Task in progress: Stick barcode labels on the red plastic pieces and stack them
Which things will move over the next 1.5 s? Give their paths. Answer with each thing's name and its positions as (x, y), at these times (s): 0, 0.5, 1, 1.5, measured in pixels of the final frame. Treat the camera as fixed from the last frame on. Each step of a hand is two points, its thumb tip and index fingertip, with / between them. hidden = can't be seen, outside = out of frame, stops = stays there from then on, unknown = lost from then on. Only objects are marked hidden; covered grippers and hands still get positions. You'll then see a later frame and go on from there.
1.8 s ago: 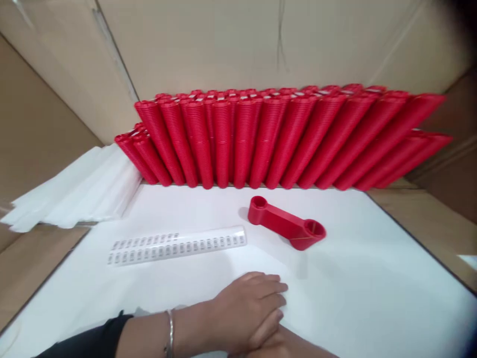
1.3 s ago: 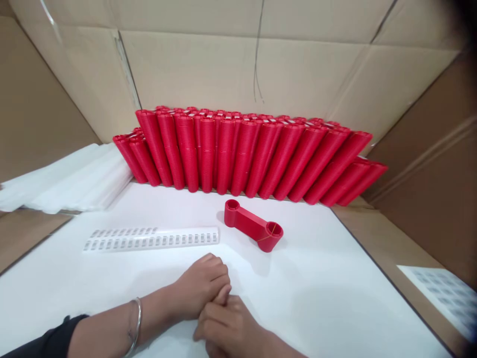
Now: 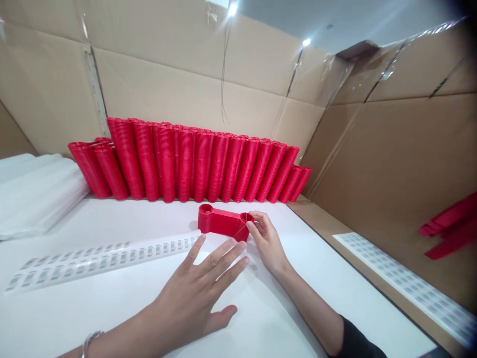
thick stack of red plastic wrenches: (224, 223) (216, 222) (209, 220) (211, 220)
left hand: (238, 307)/(247, 263) (238, 279)/(241, 241) (222, 234)/(219, 211) (214, 228)/(219, 209)
right hand: (249, 222)/(249, 216) (241, 218)/(237, 220) (231, 207)/(228, 212) (240, 224)/(237, 226)

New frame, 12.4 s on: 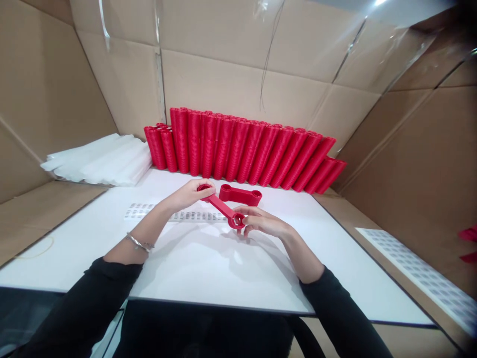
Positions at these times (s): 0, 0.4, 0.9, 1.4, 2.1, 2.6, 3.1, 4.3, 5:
thin bunch of red plastic wrenches: (221, 206) (221, 195) (220, 202) (221, 202) (219, 200) (219, 200) (219, 201) (216, 211) (215, 212)
left hand: (215, 190)/(215, 194) (194, 189)/(194, 191) (209, 216)/(205, 217) (214, 206)/(211, 211) (218, 196)/(217, 200) (217, 197)/(216, 200) (221, 196)/(211, 185) (202, 210)/(203, 213) (218, 199)/(215, 202)
right hand: (243, 221)/(232, 218) (232, 209)/(229, 207) (229, 219)/(225, 217) (231, 217)/(227, 216) (229, 214)/(224, 213) (229, 215)/(224, 214) (227, 213)/(224, 215) (233, 219)/(226, 218) (230, 218)/(222, 215)

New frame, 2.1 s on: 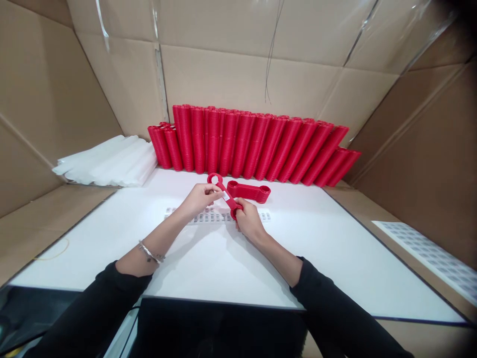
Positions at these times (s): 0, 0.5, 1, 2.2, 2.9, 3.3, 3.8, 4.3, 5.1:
thin bunch of red plastic wrenches: (227, 197) (227, 197) (226, 198) (224, 209) stops
left hand: (226, 193)/(224, 197) (225, 194)/(223, 197) (229, 192)/(217, 182) (210, 208)/(211, 210) (226, 196)/(223, 199) (226, 197)/(222, 199) (207, 183)/(209, 179) (206, 205)/(206, 205) (221, 197)/(219, 200)

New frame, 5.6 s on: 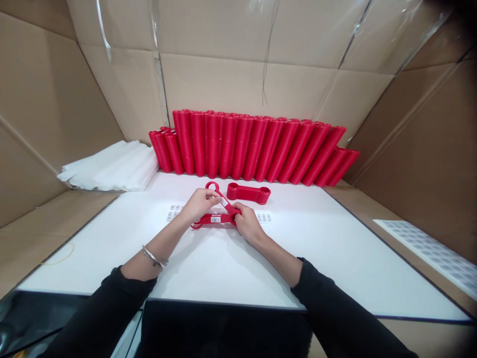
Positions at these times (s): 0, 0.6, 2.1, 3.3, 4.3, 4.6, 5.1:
left hand: (222, 199)/(221, 203) (210, 184)/(209, 180) (222, 201)/(219, 203) (204, 185)/(207, 180) (199, 207)/(201, 207) (207, 197)/(205, 199) (218, 197)/(218, 199)

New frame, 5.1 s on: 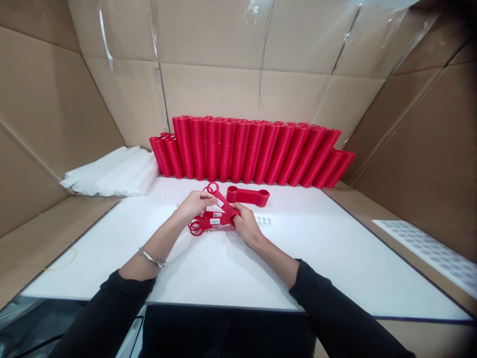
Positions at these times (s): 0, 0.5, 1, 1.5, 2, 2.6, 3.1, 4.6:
left hand: (218, 200)/(217, 202) (219, 201)/(218, 203) (220, 200)/(220, 203) (225, 201)/(215, 183) (210, 191)/(208, 189) (198, 205)/(200, 207) (209, 199)/(207, 203) (209, 190)/(207, 189)

